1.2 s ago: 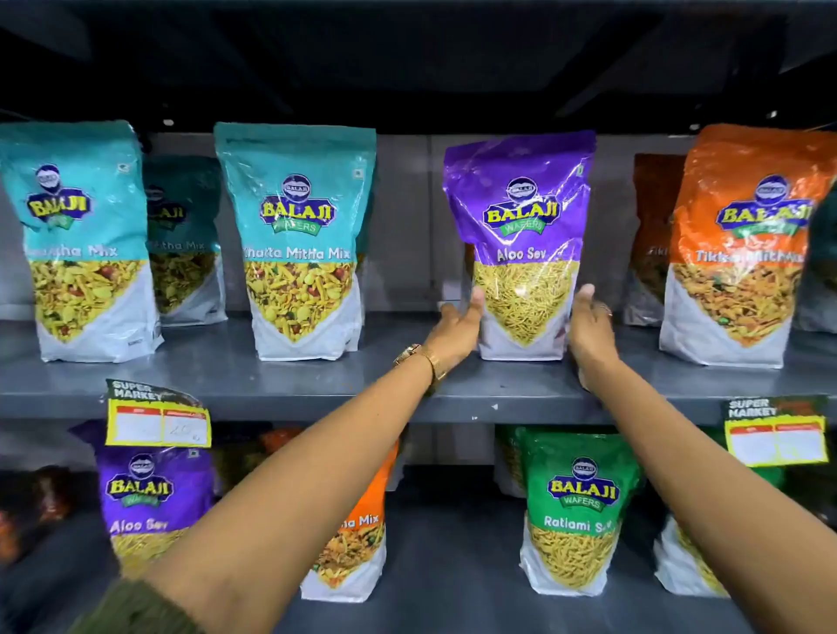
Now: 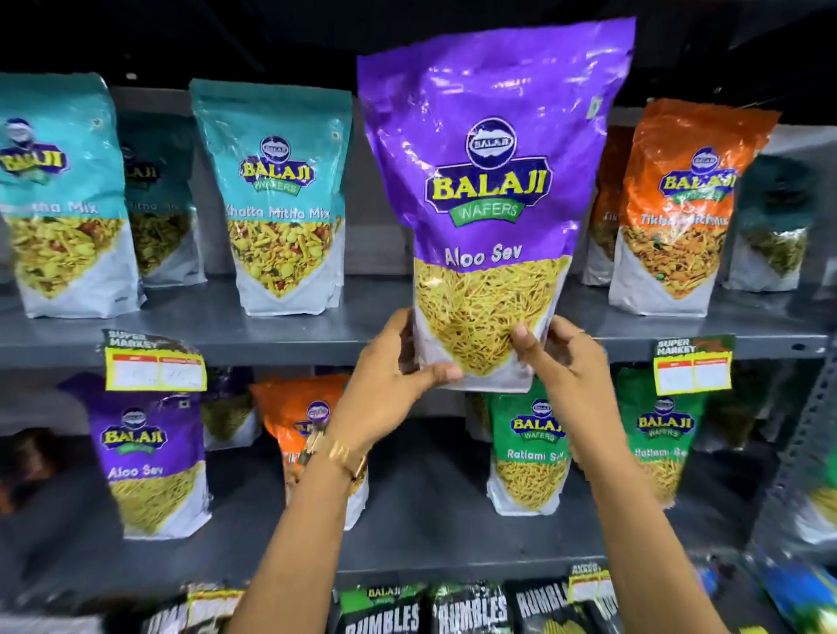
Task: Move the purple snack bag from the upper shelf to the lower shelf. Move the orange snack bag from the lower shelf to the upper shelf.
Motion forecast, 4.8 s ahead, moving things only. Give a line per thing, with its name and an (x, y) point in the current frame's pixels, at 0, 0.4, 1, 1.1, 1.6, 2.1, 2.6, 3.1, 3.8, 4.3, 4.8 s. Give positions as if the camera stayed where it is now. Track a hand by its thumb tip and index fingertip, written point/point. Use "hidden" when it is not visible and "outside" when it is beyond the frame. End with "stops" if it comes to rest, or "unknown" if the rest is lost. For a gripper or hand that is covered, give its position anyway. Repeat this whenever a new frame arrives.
purple Balaji Aloo Sev snack bag: (489, 216) (432, 413) (420, 459) (419, 452) (418, 443) (418, 452) stops
orange Balaji Tikha Mitha Mix snack bag: (307, 438) (307, 438) (307, 438) (307, 438) (307, 438) (309, 434) (263, 461) (268, 524) (455, 308) (496, 204) (495, 210)
left hand: (461, 374)/(444, 321) (409, 553)/(387, 475) (420, 548)/(387, 497) (420, 533)/(385, 493) (407, 534)/(380, 501) (328, 490)/(293, 478) (268, 524)/(245, 518) (268, 616)/(250, 583) (416, 427)/(397, 382) (474, 286)/(451, 274) (479, 308)/(451, 255)
right hand: (514, 327)/(504, 324) (449, 529)/(458, 488) (438, 527)/(439, 501) (438, 519)/(440, 495) (433, 520)/(447, 516) (323, 489)/(333, 493) (305, 514)/(324, 510) (314, 588)/(323, 563) (495, 423)/(488, 397) (521, 269)/(515, 273) (519, 264)/(517, 263)

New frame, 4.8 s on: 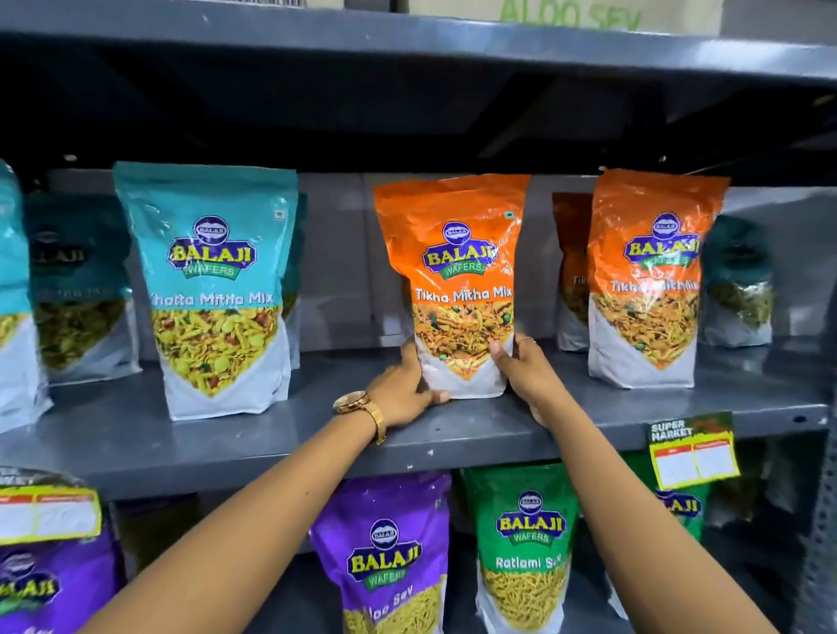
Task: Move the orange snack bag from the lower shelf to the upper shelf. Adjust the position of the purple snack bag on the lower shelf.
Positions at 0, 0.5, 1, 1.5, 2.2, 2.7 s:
purple Balaji Aloo Sev snack bag: (386, 575) (386, 575) (386, 575) (386, 575) (306, 565) (284, 568)
left hand: (448, 394)/(413, 334) (451, 393)/(423, 331) (461, 404)/(418, 316) outside/(331, 607) outside/(273, 620) outside/(250, 631)
right hand: (488, 341)/(486, 338) (500, 347)/(502, 337) (519, 344)/(530, 325) (445, 615)/(454, 585) outside/(332, 618) outside/(312, 627)

